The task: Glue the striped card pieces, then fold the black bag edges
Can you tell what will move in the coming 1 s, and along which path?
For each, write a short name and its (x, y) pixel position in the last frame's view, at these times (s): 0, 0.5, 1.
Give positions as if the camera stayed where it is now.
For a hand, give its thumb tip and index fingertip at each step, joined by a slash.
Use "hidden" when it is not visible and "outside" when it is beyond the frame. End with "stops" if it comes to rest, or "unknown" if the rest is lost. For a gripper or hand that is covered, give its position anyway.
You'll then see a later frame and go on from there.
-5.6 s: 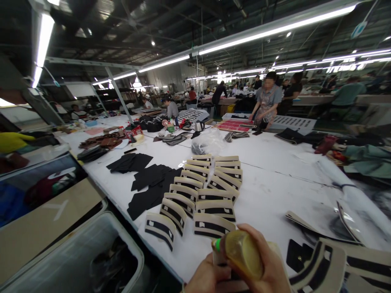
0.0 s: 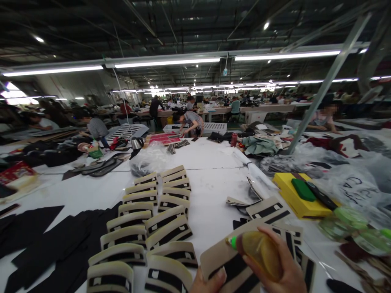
yellow glue bottle with green nozzle: (259, 251) (264, 247) (246, 261)
right hand: (249, 252)/(258, 230) (250, 250)/(259, 228) (240, 262)/(248, 234)

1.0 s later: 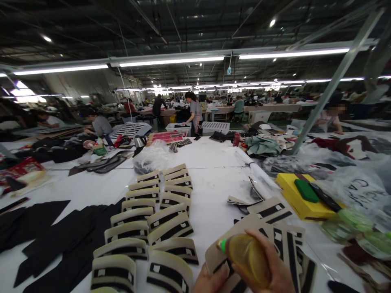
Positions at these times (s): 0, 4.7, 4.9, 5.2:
yellow glue bottle with green nozzle: (246, 257) (263, 246) (275, 232) (276, 231)
right hand: (240, 258)/(249, 232) (259, 242)/(265, 221) (261, 236)/(268, 218) (263, 234)/(271, 218)

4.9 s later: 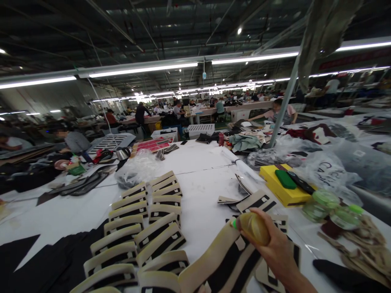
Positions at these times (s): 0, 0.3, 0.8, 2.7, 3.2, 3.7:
yellow glue bottle with green nozzle: (253, 228) (254, 227) (247, 236) (246, 237) (248, 241) (233, 248)
right hand: (241, 235)/(246, 215) (243, 233)/(249, 214) (240, 236)/(245, 215) (239, 239)/(244, 218) (238, 242)/(244, 222) (226, 253)/(230, 227)

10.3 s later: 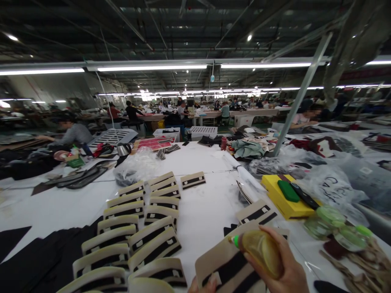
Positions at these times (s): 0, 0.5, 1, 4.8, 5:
yellow glue bottle with green nozzle: (260, 251) (247, 259) (233, 271) (256, 248) (263, 239)
beige card piece with black stripes: hidden hidden (226, 259) (226, 267) (230, 264)
right hand: (249, 249)/(258, 228) (238, 261)/(247, 234) (228, 271)/(236, 238) (249, 246)/(256, 223) (252, 241)/(260, 222)

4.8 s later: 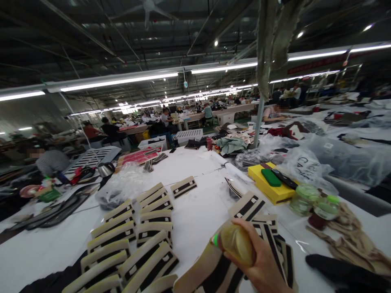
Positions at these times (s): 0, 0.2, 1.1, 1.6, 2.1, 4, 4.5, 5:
yellow glue bottle with green nozzle: (236, 243) (242, 233) (244, 227) (240, 236) (238, 244) (252, 225) (249, 226) (220, 252)
beige card piece with black stripes: (211, 271) (215, 267) (219, 265) (213, 269) (209, 271) hidden hidden (207, 280)
left hand: (214, 242)/(217, 236) (225, 229)/(228, 225) (224, 224)/(228, 220) (218, 235)/(219, 229) (235, 226)/(236, 222) unknown
right hand: (230, 243)/(234, 219) (232, 238)/(238, 217) (234, 231)/(240, 213) (232, 239)/(237, 217) (230, 247)/(234, 222) (244, 226)/(249, 209) (240, 228)/(246, 211) (213, 256)/(217, 229)

